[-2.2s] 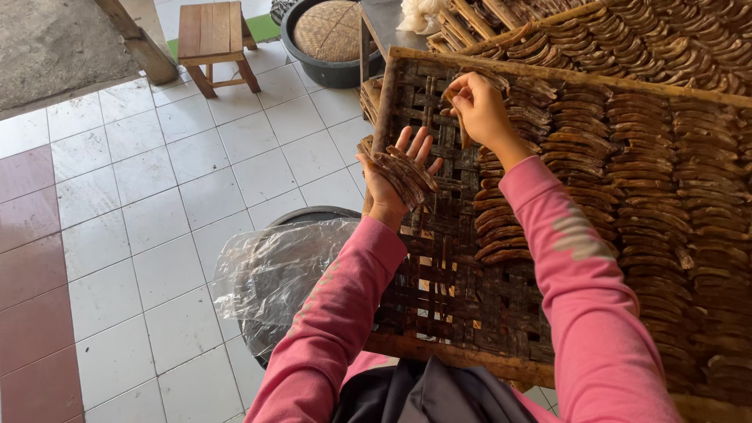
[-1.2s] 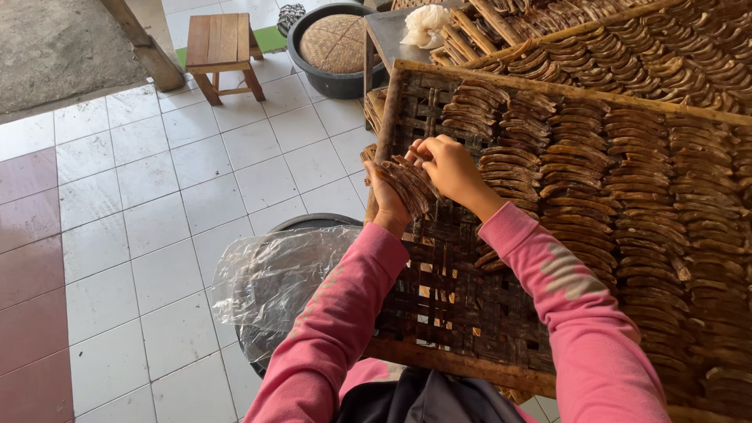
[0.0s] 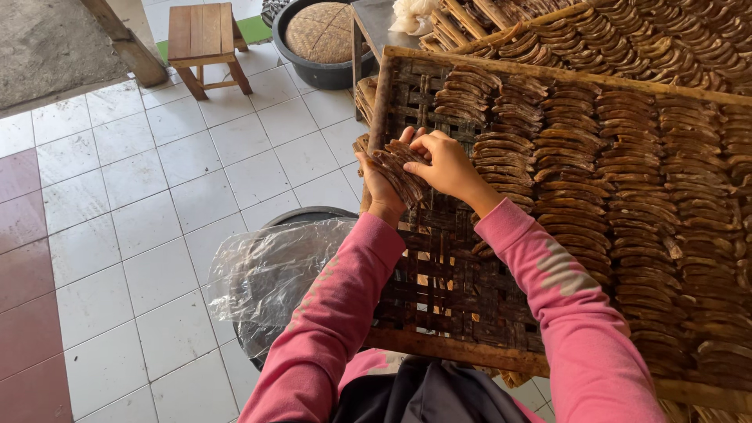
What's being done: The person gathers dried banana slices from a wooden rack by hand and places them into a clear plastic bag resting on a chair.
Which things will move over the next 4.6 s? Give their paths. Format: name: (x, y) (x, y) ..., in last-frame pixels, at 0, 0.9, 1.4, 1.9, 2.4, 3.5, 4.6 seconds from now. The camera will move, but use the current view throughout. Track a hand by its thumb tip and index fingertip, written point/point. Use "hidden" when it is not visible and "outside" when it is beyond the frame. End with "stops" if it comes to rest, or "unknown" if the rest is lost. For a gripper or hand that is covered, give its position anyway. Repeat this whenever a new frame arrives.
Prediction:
bunch of dried banana slices: (395, 170) (401, 167) (398, 165) (396, 163) (392, 163) (393, 164) (436, 189)
left hand: (354, 149)/(411, 125) (351, 150)/(406, 123) (352, 147)/(406, 122) (348, 144)/(402, 117) (344, 144)/(398, 117) (341, 149)/(393, 122) (391, 154)/(455, 146)
right hand: (404, 166)/(412, 149) (416, 30)/(425, 37) (458, 104)/(454, 101) (458, 106)/(450, 98) (456, 111)/(460, 110) (456, 104)/(446, 94) (465, 130)/(462, 131)

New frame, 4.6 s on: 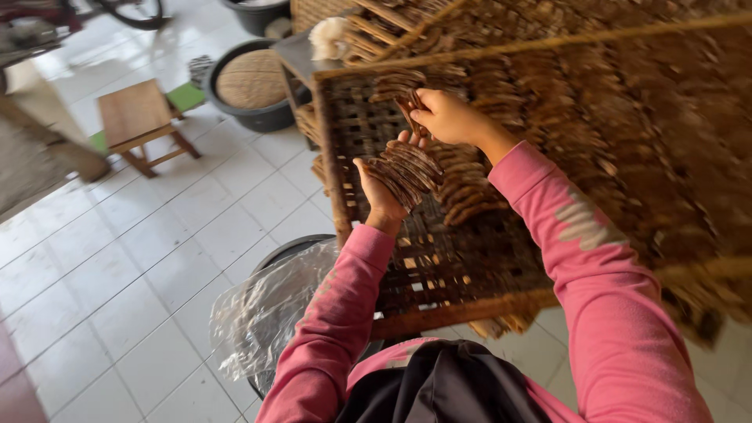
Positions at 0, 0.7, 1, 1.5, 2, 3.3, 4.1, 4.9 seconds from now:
bunch of dried banana slices: (404, 173) (616, 267) (662, 323) outside outside outside outside outside
left hand: (353, 156)/(407, 129) (586, 212)/(650, 221) (620, 264)/(682, 285) (688, 382)/outside (615, 390)/outside (602, 419)/outside (605, 412)/outside (596, 408)/outside
right hand: (411, 112)/(408, 114) (638, 244)/(628, 239) (712, 313)/(706, 316) outside outside outside outside outside

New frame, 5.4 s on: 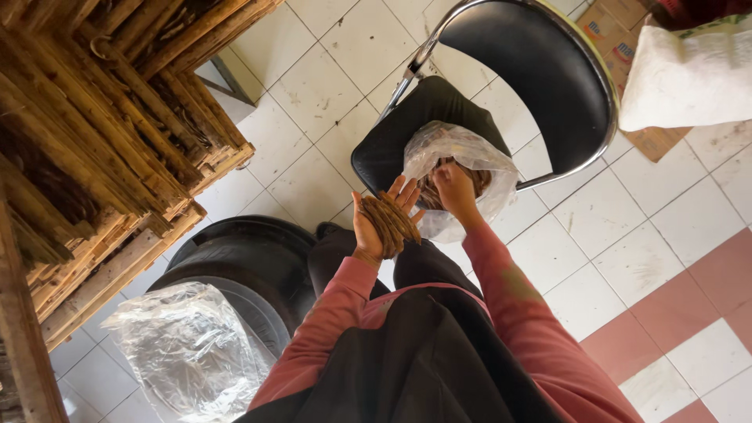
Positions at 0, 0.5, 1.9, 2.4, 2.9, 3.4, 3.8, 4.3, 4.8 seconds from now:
bunch of dried banana slices: (389, 222) (402, 227) (414, 200) (417, 205) (432, 218) (428, 207) (426, 207) (428, 201) (427, 195)
left hand: (351, 189)/(404, 175) (373, 193)/(424, 192) (384, 171)/(429, 167) (394, 178)/(431, 180) (432, 200)/(435, 194) (419, 188)/(421, 182) (414, 192)/(411, 183) (422, 189)/(420, 181) (416, 185)/(415, 179)
right hand: (434, 174)/(437, 170) (441, 217)/(436, 204) (427, 196)/(432, 181) (439, 162)/(443, 157) (436, 148)/(438, 148) (442, 209)/(439, 194) (439, 150)/(438, 142) (439, 160)/(437, 159) (438, 155)/(442, 150)

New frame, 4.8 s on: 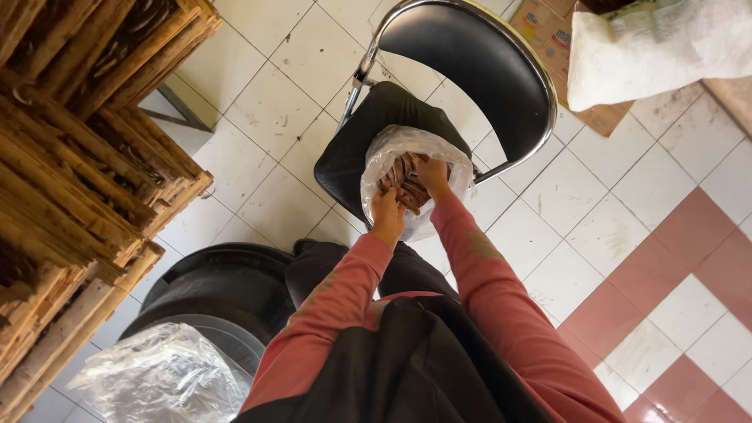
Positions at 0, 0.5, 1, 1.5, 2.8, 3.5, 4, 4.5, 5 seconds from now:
bunch of dried banana slices: (404, 195) (405, 191) (407, 179) (387, 196) hidden hidden hidden hidden hidden
left hand: (392, 186)/(390, 179) (395, 188)/(395, 175) (409, 194)/(402, 183) (338, 254)/(332, 235) outside outside outside outside outside
right hand: (411, 153)/(414, 149) (414, 153)/(422, 143) (422, 144)/(423, 136) (390, 153)/(395, 149) outside outside outside outside outside

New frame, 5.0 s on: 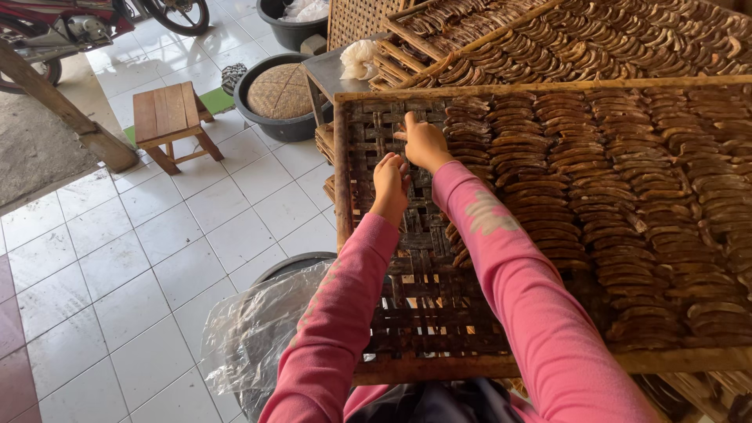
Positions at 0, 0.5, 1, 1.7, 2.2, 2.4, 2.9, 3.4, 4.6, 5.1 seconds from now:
bunch of dried banana slices: (405, 167) (406, 169) (445, 215) (750, 404) outside outside outside outside outside outside
left hand: (397, 160)/(394, 154) (401, 149)/(419, 152) (452, 184)/(460, 183) (717, 384)/(741, 364) outside outside outside outside outside outside
right hand: (411, 142)/(412, 123) (406, 182)/(406, 153) (462, 205)/(462, 181) outside outside outside outside outside outside outside

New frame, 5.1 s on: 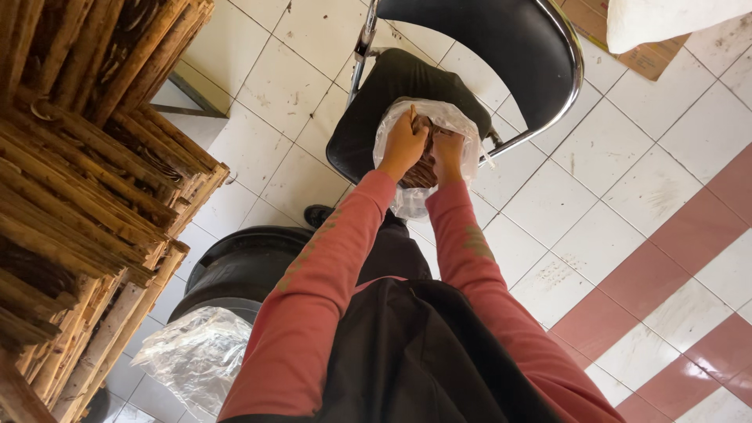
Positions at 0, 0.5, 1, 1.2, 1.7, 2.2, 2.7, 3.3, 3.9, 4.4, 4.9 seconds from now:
bunch of dried banana slices: (421, 132) (412, 171) (401, 188) (401, 190) (399, 188) (422, 200) (417, 193) (413, 186) (418, 167) (421, 166) (430, 152)
left hand: (425, 128)/(418, 116) (416, 171)/(409, 151) (405, 195)/(401, 173) (408, 196)/(405, 176) (404, 192)/(402, 179) (424, 195)/(421, 191) (413, 194)/(400, 173) (408, 171)/(407, 172) (419, 243)/(426, 230) (417, 188)/(419, 156) (427, 177)/(416, 144)
right hand: (437, 131)/(442, 122) (438, 123)/(439, 116) (442, 122)/(443, 119) (442, 123)/(443, 120) (425, 131)/(425, 123) (426, 214)/(426, 196) (426, 157)/(434, 145) (422, 188)/(421, 174) (411, 183)/(415, 176) (404, 185)/(407, 174) (447, 162)/(432, 156)

